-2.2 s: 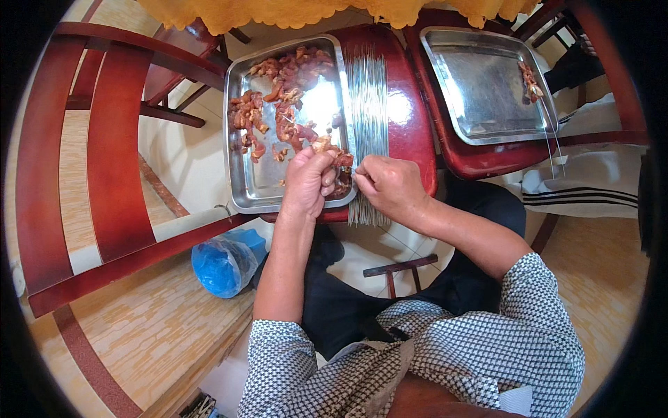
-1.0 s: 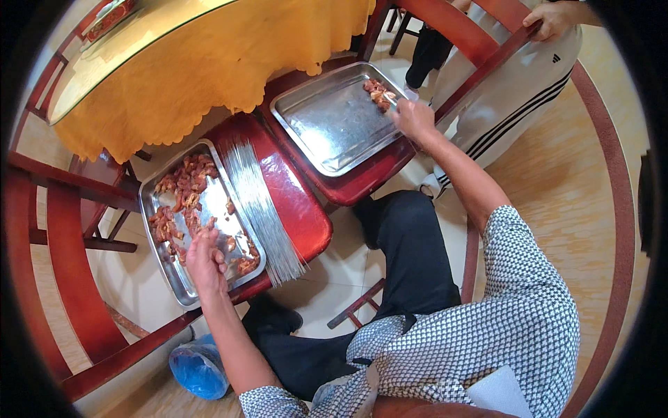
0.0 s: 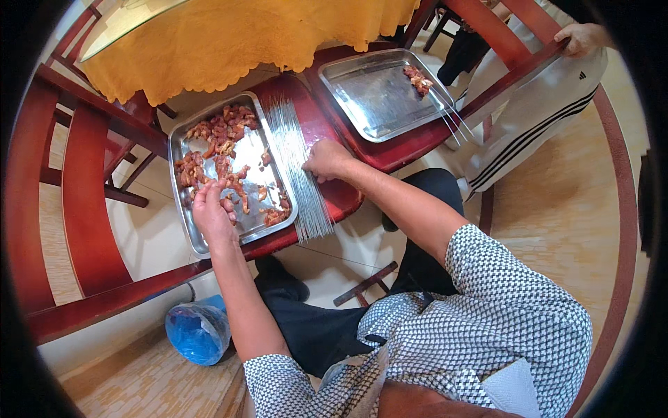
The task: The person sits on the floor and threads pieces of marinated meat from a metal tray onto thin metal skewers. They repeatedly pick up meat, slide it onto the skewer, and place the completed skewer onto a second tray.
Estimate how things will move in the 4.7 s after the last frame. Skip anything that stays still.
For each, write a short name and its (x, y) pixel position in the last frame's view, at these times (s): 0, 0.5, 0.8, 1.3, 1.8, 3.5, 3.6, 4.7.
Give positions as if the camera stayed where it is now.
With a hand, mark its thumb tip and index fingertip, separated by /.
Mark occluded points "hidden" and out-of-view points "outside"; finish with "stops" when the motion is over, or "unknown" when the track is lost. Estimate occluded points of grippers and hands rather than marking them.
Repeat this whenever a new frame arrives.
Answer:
thin metal skewer: hidden hidden (337, 166) (356, 161) (329, 245) (310, 153) stops
left hand: (216, 182)/(215, 180) (215, 182)/(215, 177) (214, 181)/(215, 177) (209, 181)/(211, 178) (229, 177)/(229, 171) (220, 193)/(215, 194) (221, 193)/(215, 193) (199, 169)/(197, 162)
right hand: (305, 168)/(316, 170) (308, 165)/(312, 168) (324, 151)/(330, 160) (343, 152)/(326, 151) (332, 253)/(335, 250) (321, 160)/(314, 166) (321, 159)/(315, 166) (325, 156)/(313, 160)

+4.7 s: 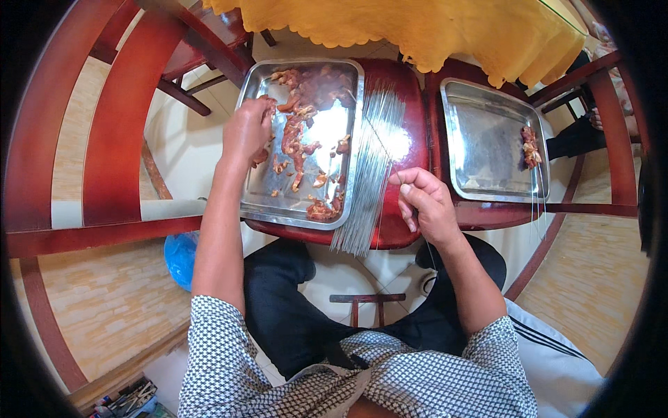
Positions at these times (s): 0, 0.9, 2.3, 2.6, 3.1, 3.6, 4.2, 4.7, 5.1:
thin metal skewer: (397, 172) (363, 211) (353, 212) (357, 207) (354, 210) (352, 212) (347, 211) (349, 201) (353, 200)
long reddish meat strip: (267, 107) (276, 136) (304, 152) (303, 147) (300, 148) (298, 148) (299, 150) (307, 155) (318, 159)
left hand: (268, 118)/(270, 109) (274, 144)/(285, 131) (299, 148)/(311, 147) (296, 144)/(310, 139) (289, 142)/(300, 140) (289, 144)/(297, 139) (289, 144)/(297, 141) (299, 150)/(310, 147) (311, 157)/(321, 155)
right hand: (405, 185)/(390, 181) (373, 213)/(365, 216) (359, 218)/(359, 217) (362, 213)/(364, 213) (360, 217)/(362, 218) (357, 216)/(360, 218) (349, 214)/(355, 215) (353, 207)/(358, 207) (355, 206)/(359, 205)

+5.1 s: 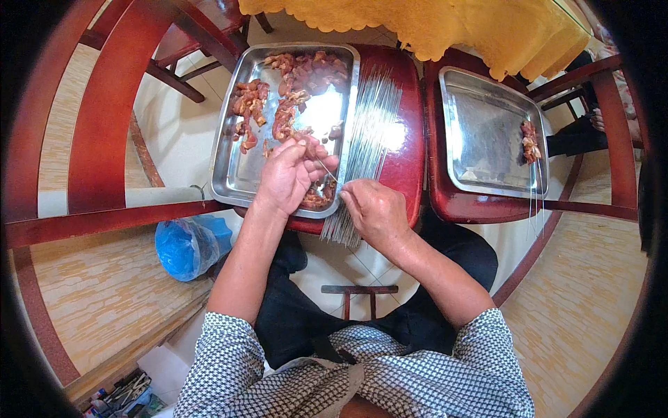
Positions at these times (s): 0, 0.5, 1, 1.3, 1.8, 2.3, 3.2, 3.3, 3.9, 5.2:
thin metal skewer: (344, 188) (354, 185) (383, 191) (374, 199) (371, 195) (364, 201) (383, 194) (382, 193) (381, 197) (373, 196)
long reddish meat strip: (309, 145) (326, 151) (356, 147) (341, 152) (338, 157) (333, 165) (356, 153) (353, 155) (350, 153) (341, 159)
small fatty meat chunk: hidden hidden (313, 166) (312, 166) (295, 148) (286, 137) hidden hidden hidden hidden
meat strip with white fat tip: hidden hidden hidden hidden hidden hidden hidden hidden (267, 87) (286, 159)
left hand: (302, 142)/(312, 141) (313, 139)/(328, 147) (277, 166)/(271, 160) (308, 173)/(304, 164) (293, 149)/(304, 142) (275, 134)/(288, 134) (263, 74)/(263, 67) (262, 60)/(263, 55) (264, 85)/(265, 86) (283, 159)/(286, 171)
right hand: (347, 194)/(352, 193) (346, 177)/(350, 182) (381, 185)/(376, 192) (368, 190)/(366, 194) (368, 194)/(366, 200) (365, 198)/(365, 201) (383, 193)/(382, 195) (382, 195)/(381, 195) (381, 195)/(379, 195) (373, 196)/(371, 199)

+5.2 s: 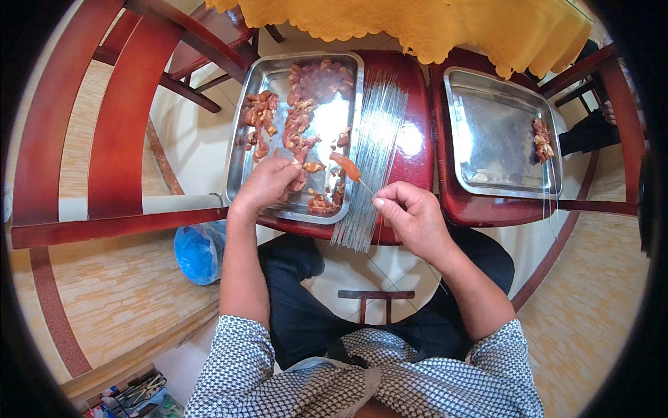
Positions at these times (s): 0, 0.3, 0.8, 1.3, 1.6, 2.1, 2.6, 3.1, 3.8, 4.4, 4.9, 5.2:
thin metal skewer: (379, 202) (376, 202) (359, 206) (355, 209) (353, 207) (349, 206) (350, 211) (352, 211) stops
long reddish meat strip: (347, 166) (345, 164) (334, 182) (332, 182) (332, 180) (328, 179) (329, 183) stops
meat strip with white fat tip: (296, 167) (284, 139) (286, 138) (287, 140) (295, 143) (304, 146) (301, 153) (300, 155) (303, 153) (308, 152) (310, 155) (310, 159)
left hand: (294, 167)/(298, 179) (286, 146)/(300, 141) (285, 140)/(295, 132) (289, 142)/(297, 137) (293, 143)/(304, 139) (303, 147)/(315, 142) (286, 141)/(300, 133) (286, 143)/(298, 140) (290, 142)/(300, 139) (296, 144)/(306, 141) (293, 140)/(310, 136) (289, 142)/(301, 140)
right hand: (379, 201)/(378, 204) (376, 203)/(376, 206) (367, 214)/(369, 215) (361, 214)/(366, 216) (357, 213)/(363, 214) (353, 210)/(361, 211) (357, 213)/(362, 215) stops

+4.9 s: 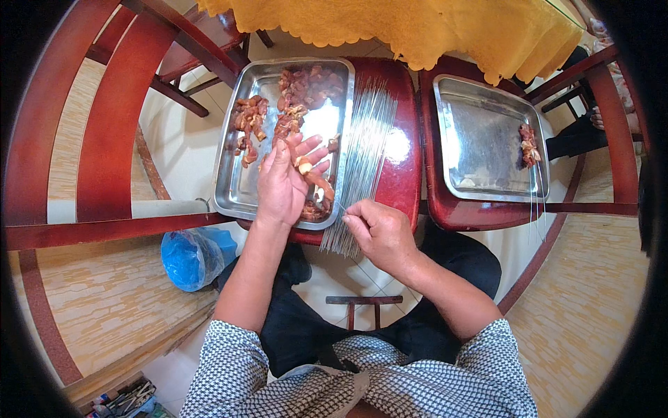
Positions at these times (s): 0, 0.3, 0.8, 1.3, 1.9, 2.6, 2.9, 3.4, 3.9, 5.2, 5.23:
thin metal skewer: (344, 212) (345, 213) (344, 213) (345, 211) (344, 210) (336, 198) (336, 197) (336, 205) (340, 205) (351, 201) (353, 201)
long reddish meat strip: (323, 186) (322, 189) (321, 187) (322, 185) (323, 184) (323, 179) (325, 173) (324, 175) (319, 174) (326, 172) (329, 173)
meat strip with white fat tip: (300, 161) (299, 165) (299, 164) (303, 163) (307, 164) (308, 163) (314, 157) (310, 157) (303, 156) (311, 153) (314, 153)
left hand: (283, 145)/(299, 142) (279, 147)/(291, 145) (282, 150)/(293, 147) (287, 150)/(298, 148) (293, 150)/(306, 153) (296, 149)/(310, 147) (302, 155)/(313, 151) (308, 159)/(312, 154) (307, 160)/(306, 159) (308, 160)/(310, 152) (308, 159)/(312, 150)
right hand: (349, 219)/(355, 218) (350, 219)/(355, 219) (349, 219)/(356, 220) (350, 217)/(358, 219) (349, 215)/(358, 217) (339, 202)/(348, 203) (342, 199)/(352, 198) (342, 210)/(352, 209) (348, 212)/(356, 214) (352, 202)/(350, 208) (356, 201)/(354, 206)

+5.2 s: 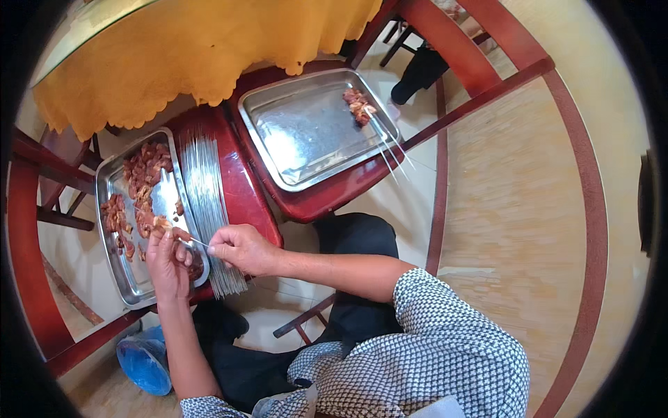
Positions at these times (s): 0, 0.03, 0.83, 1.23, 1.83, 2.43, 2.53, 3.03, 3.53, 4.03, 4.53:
thin metal skewer: (212, 247) (214, 246) (386, 121) stops
thin metal skewer: hidden hidden hidden hidden hidden (258, 213) (259, 216) (253, 279) (215, 221) (222, 246) (224, 234)
small marinated meat chunk: hidden hidden (169, 243) (169, 243) (169, 243) (169, 243) (169, 243) (169, 243) (173, 242) (154, 238) hidden
left hand: (165, 231)/(165, 223) (164, 231)/(165, 221) (144, 233)/(152, 225) (135, 232)/(139, 229) (132, 236)/(137, 234) (128, 238)/(130, 231) (126, 235)/(129, 227) (134, 234)/(137, 233) (176, 252)/(167, 247) (149, 233)/(153, 237) (147, 244)/(142, 237)
right hand: (211, 247)/(215, 253) (214, 245)/(217, 250) (397, 106)/(401, 107) (257, 232)/(260, 227) (227, 196)/(234, 199) (237, 192)/(235, 193) (239, 196)/(233, 196) (247, 279)/(243, 279) (220, 226)/(225, 232) (224, 249)/(228, 254) (228, 237)/(230, 242)

